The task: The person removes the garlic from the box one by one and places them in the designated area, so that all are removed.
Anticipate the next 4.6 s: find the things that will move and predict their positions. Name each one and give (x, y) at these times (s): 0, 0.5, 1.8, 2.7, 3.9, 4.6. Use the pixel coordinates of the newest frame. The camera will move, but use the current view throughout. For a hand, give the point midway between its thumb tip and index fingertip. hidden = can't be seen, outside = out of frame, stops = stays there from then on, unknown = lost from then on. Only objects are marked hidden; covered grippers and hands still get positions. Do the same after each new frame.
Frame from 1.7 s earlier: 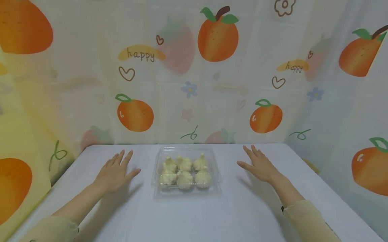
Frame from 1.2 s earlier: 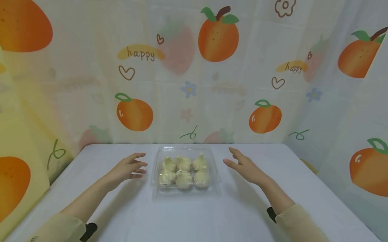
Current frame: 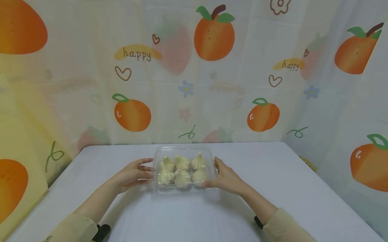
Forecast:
right hand: (206, 168) (204, 170) (205, 172) (208, 172) stops

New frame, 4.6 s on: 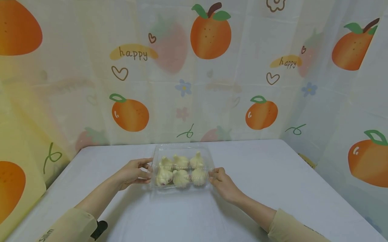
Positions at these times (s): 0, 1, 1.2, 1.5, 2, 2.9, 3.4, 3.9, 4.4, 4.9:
right hand: (207, 174) (210, 172) (209, 172) (209, 173) (209, 170) (200, 148) (194, 149) (191, 153) stops

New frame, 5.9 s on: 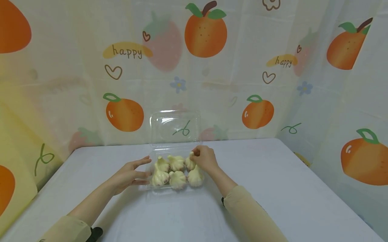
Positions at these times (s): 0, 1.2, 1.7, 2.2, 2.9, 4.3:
white garlic bulb: (192, 162) (195, 153) (205, 147) (217, 147) (229, 153) (232, 158)
right hand: (188, 155) (193, 146) (203, 140) (215, 139) (228, 145) (231, 150)

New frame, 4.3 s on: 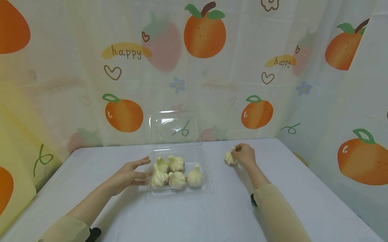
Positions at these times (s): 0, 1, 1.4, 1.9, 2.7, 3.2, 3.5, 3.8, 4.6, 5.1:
right hand: (230, 150) (231, 151) (231, 146) (227, 138) (196, 141) (182, 147) (176, 148) (171, 149) (165, 154) (166, 157)

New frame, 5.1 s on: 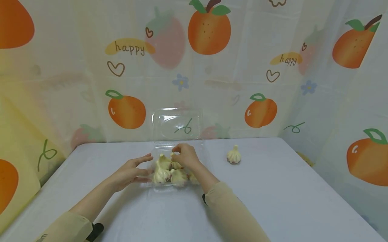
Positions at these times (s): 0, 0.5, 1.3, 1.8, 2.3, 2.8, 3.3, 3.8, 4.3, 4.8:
white garlic bulb: (177, 162) (177, 161) (178, 160) (183, 152) (193, 148) (201, 147) (216, 140) (233, 135) (247, 141) (251, 150)
right hand: (169, 154) (170, 156) (171, 152) (178, 145) (186, 140) (195, 139) (211, 132) (229, 128) (245, 133) (249, 142)

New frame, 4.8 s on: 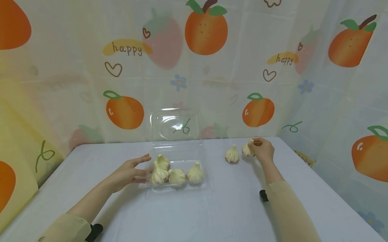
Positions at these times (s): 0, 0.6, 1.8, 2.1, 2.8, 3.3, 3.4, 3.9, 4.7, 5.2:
right hand: (247, 142) (248, 144) (245, 146) (245, 146) (243, 141) (228, 135) (225, 135) (204, 136) (176, 143) (160, 147)

